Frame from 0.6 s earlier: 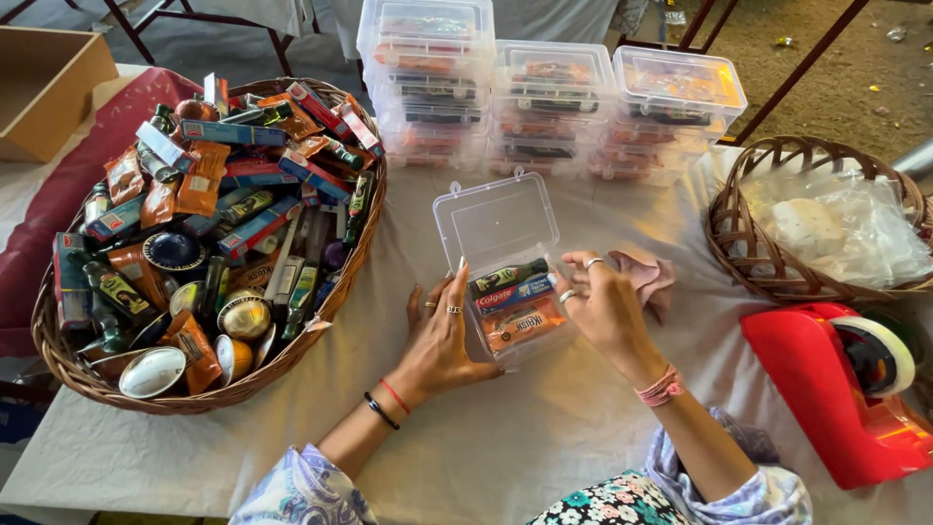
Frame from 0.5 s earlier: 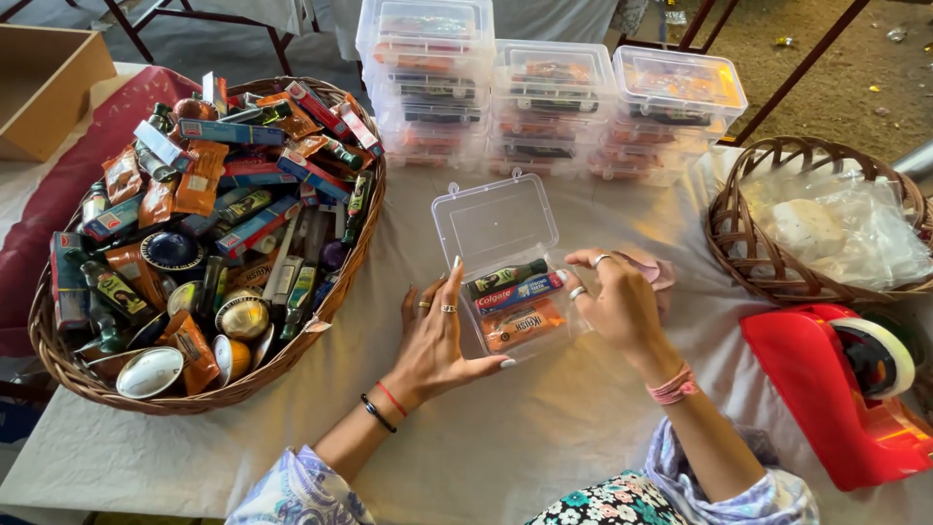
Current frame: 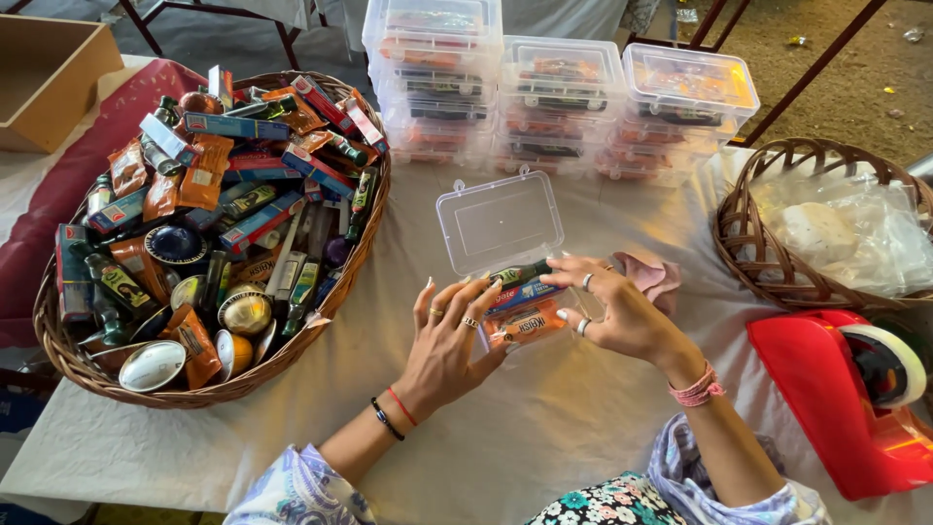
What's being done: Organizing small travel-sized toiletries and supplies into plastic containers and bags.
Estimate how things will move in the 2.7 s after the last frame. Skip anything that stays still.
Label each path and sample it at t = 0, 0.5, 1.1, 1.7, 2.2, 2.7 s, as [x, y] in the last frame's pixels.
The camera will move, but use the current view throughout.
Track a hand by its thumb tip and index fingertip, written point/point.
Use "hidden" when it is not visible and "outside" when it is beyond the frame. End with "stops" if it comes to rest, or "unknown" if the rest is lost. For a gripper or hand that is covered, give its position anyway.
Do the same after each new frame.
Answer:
left hand: [507, 344]/[491, 282] [506, 348]/[499, 287] [505, 344]/[499, 287] [510, 346]/[503, 299] [508, 349]/[508, 288] [505, 340]/[509, 282]

